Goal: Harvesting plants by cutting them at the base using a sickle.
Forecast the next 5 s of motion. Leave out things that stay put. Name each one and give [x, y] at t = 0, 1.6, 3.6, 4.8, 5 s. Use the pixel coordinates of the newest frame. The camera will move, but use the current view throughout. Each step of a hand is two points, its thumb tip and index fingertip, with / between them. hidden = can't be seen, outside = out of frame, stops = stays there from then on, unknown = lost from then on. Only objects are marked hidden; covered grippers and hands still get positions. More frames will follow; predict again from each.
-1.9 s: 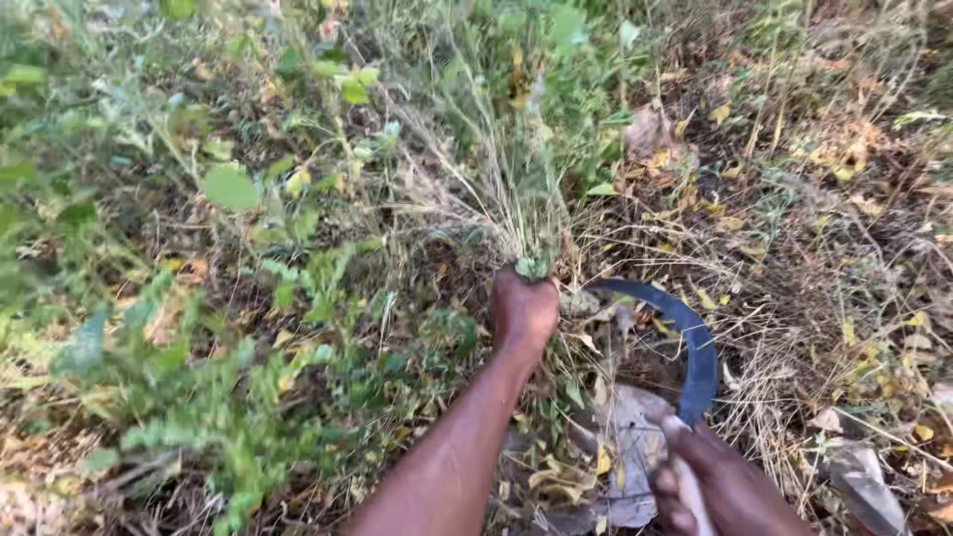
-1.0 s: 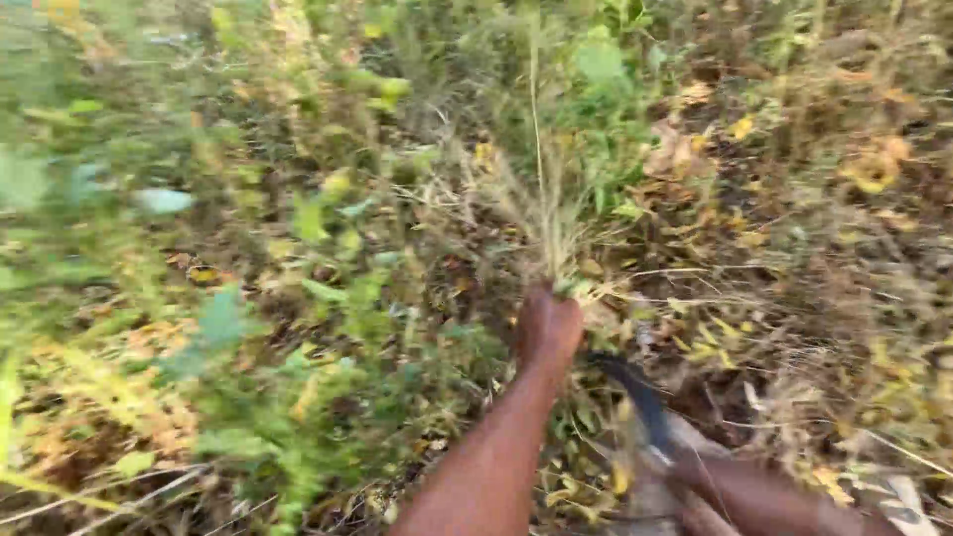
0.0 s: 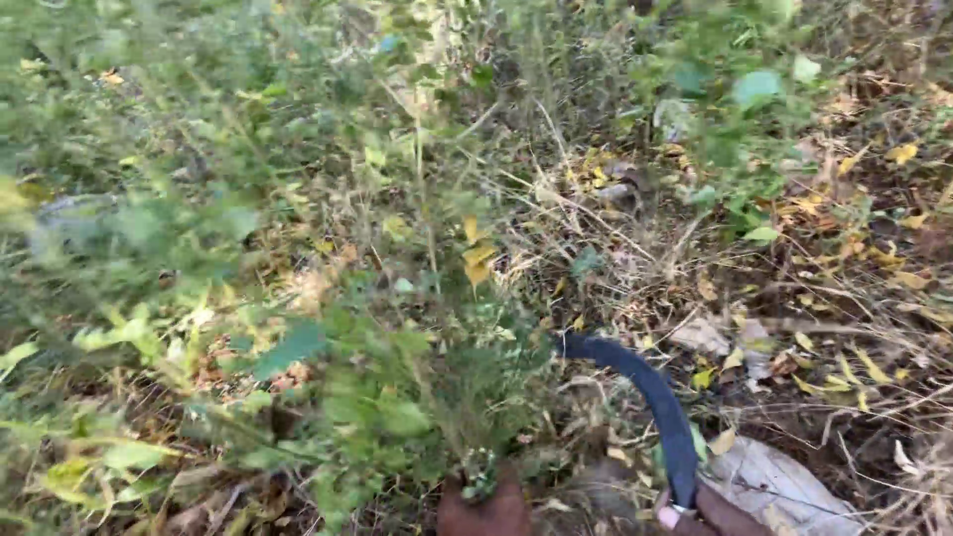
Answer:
curved sickle: [669, 414] hidden hidden hidden [533, 349]
large bundle of grass and leafy stems: [454, 372] [446, 285] [414, 197] [410, 213] [353, 234]
left hand: [511, 443]/[485, 429] [471, 384]/[465, 362] [441, 295]/[445, 303] [449, 321]/[450, 320] [384, 337]/[384, 323]

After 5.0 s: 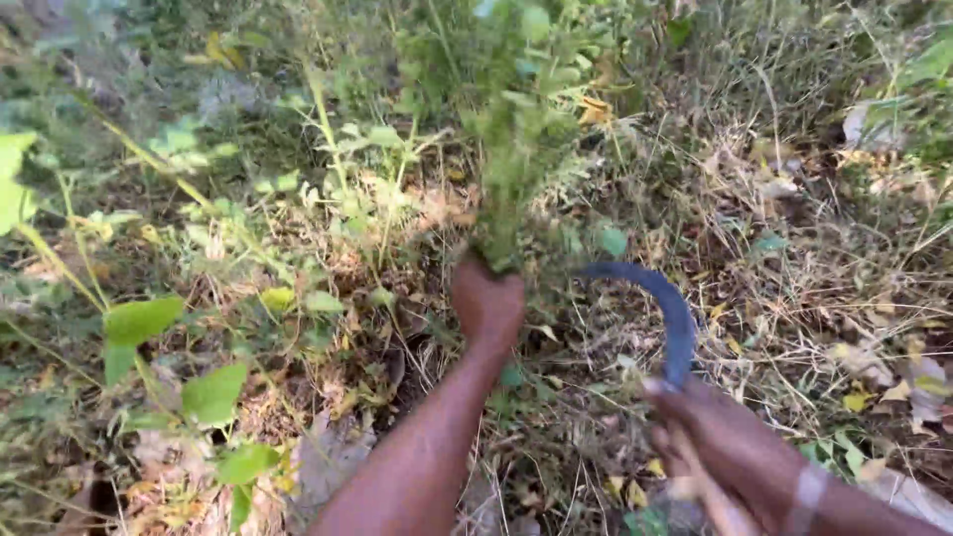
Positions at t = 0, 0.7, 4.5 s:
curved sickle: [677, 325] [579, 374] [499, 360]
large bundle of grass and leafy stems: [514, 164] [547, 167] [234, 272]
left hand: [517, 274]/[516, 261] [545, 288]/[546, 290] [286, 364]/[284, 377]
right hand: [651, 383]/[658, 416] [583, 426]/[587, 439] [510, 456]/[499, 463]

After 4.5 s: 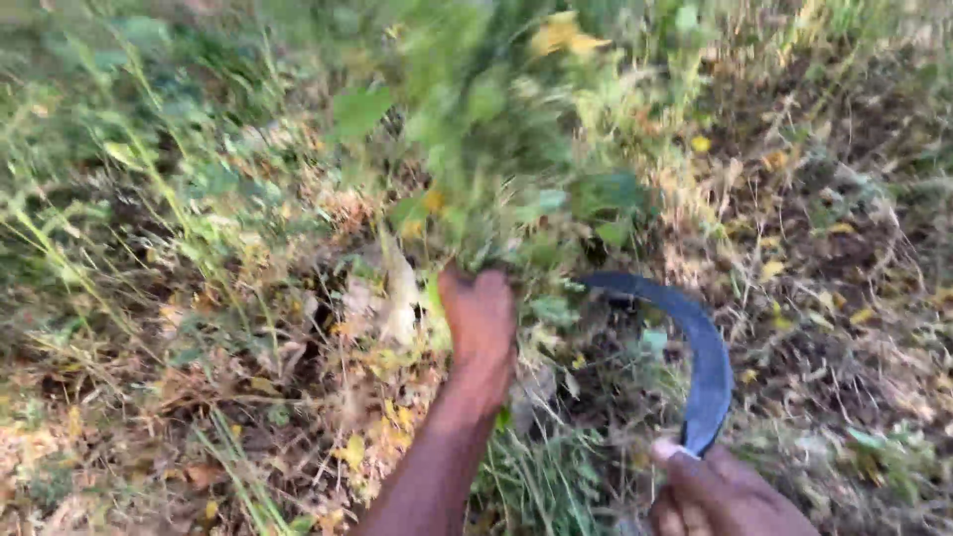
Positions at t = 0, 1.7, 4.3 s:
curved sickle: [709, 357] [563, 359] [841, 268]
large bundle of grass and leafy stems: [484, 171] [425, 177] [556, 84]
left hand: [497, 276]/[489, 287] [445, 299]/[427, 279] [584, 242]/[523, 233]
right hand: [693, 459]/[668, 457] [528, 439]/[526, 438] [760, 330]/[758, 337]

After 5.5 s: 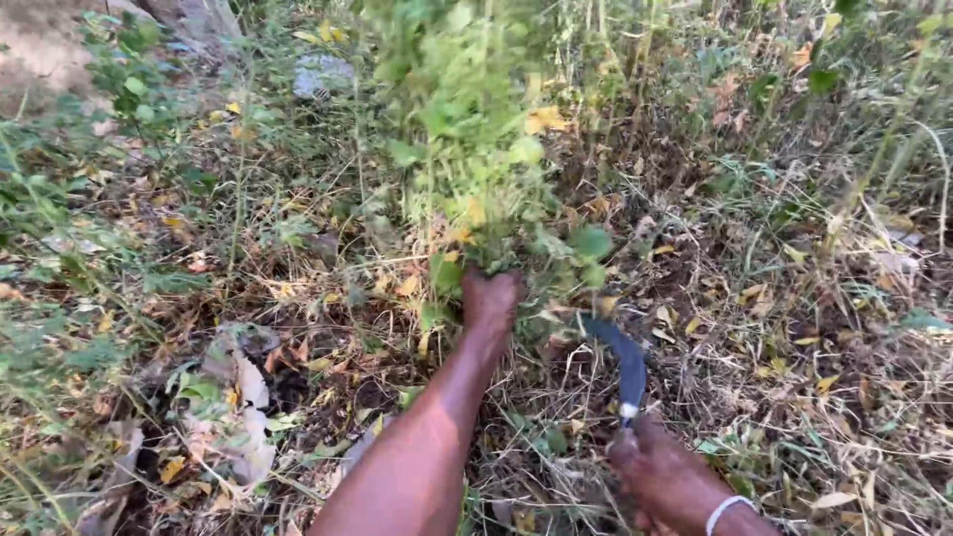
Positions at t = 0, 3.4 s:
curved sickle: [631, 369] [669, 382]
large bundle of grass and leafy stems: [476, 171] [444, 198]
left hand: [519, 282]/[484, 258] [477, 299]/[463, 298]
right hand: [618, 441]/[623, 443] [719, 507]/[712, 475]

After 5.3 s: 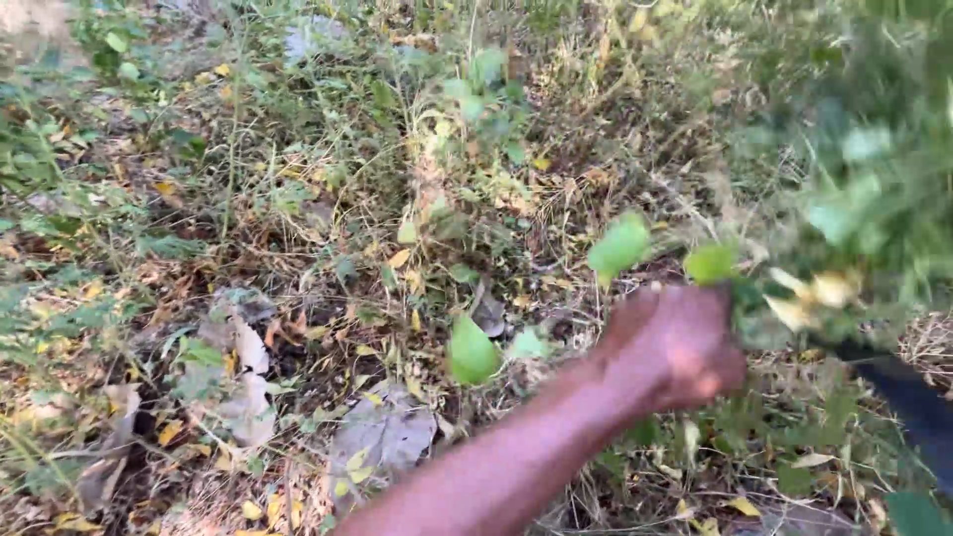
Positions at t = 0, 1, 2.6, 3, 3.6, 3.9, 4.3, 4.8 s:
curved sickle: hidden hidden [939, 450] [884, 399] [800, 322] [815, 346] [789, 326] [767, 403]
large bundle of grass and leafy stems: [849, 253] [693, 447] [673, 420] [671, 459] stops
left hand: [706, 319]/[701, 322] [597, 373]/[614, 331] [809, 491]/[821, 379] [773, 506]/[763, 465] [811, 450]/[779, 412] [817, 353]/[852, 288] [826, 367]/[829, 343] [681, 243]/[677, 246]

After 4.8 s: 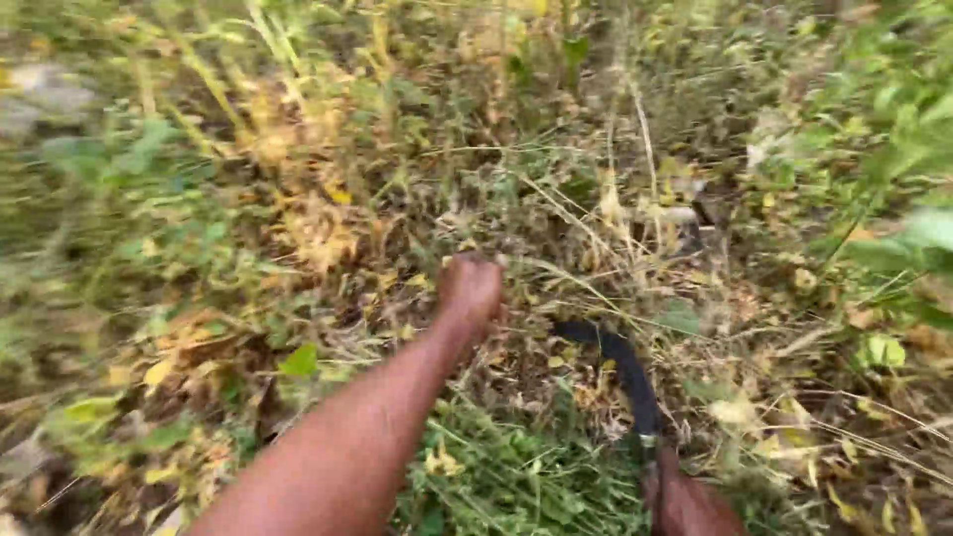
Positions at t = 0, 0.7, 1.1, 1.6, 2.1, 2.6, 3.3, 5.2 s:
curved sickle: [636, 384] [610, 399] [676, 416] [745, 434] [939, 463] [799, 384] [771, 404] [827, 436]
small bunch of broad-leaved green stems: [893, 208] [893, 208] [893, 208] [893, 208] [893, 208] [923, 212] [881, 212] [685, 250]
left hand: [494, 279]/[498, 277] [544, 229]/[555, 253] [575, 168]/[583, 195] [738, 294]/[738, 283] [730, 272]/[727, 274] [766, 356]/[763, 275] [753, 338]/[749, 351] [636, 256]/[642, 281]
right hand: [650, 481]/[664, 459] [615, 491]/[615, 479] unknown

